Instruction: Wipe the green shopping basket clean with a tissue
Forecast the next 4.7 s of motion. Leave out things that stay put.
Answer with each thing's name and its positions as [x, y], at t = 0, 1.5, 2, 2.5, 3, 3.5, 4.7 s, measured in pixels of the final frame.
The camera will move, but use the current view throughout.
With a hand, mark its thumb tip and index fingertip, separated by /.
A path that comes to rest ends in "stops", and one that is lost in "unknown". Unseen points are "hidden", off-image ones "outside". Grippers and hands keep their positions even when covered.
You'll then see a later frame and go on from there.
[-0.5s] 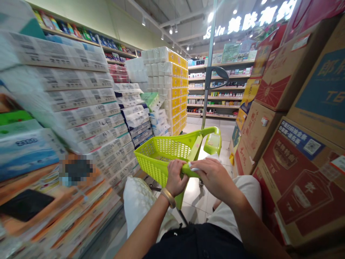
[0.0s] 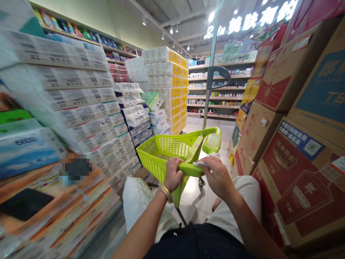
green shopping basket cart: [177, 155] hidden [190, 155] stops
white tissue: [205, 163] [206, 152] [208, 149] [208, 149] [205, 150] [203, 152] [209, 156]
right hand: [200, 164]/[195, 166] [207, 155]/[201, 153] [206, 151]/[200, 150] [204, 150]/[198, 149] [201, 151]/[194, 150] [198, 154]/[191, 153] [209, 164]/[202, 158]

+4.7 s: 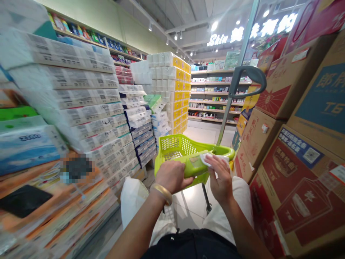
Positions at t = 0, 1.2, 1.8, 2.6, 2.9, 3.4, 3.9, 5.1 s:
white tissue: [209, 160] [201, 160] [198, 158] [205, 156] [219, 154] [220, 154] [217, 154] [204, 154]
right hand: [209, 168]/[202, 162] [202, 169]/[195, 163] [197, 163]/[191, 159] [205, 162]/[199, 158] [217, 157]/[211, 154] [219, 159]/[213, 154] [215, 159]/[210, 154] [200, 155]/[195, 156]

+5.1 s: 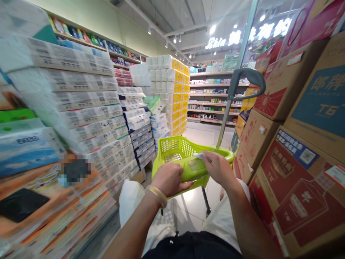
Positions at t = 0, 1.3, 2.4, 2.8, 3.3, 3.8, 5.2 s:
green shopping basket cart: [188, 160] [183, 160] [181, 160] [180, 161] [179, 161] [179, 162] [183, 163]
white tissue: [203, 155] [217, 164] [207, 169] [208, 170] [207, 171] [207, 170] [219, 169]
left hand: [192, 183]/[179, 180] [195, 160]/[195, 155] [192, 165]/[192, 160] [188, 167]/[190, 160] [185, 167]/[188, 161] [185, 167]/[188, 161] [182, 167]/[186, 161]
right hand: [198, 157]/[194, 158] [215, 171]/[208, 166] [209, 174]/[202, 167] [211, 174]/[203, 168] [209, 175]/[201, 170] [208, 175]/[201, 169] [220, 169]/[214, 166]

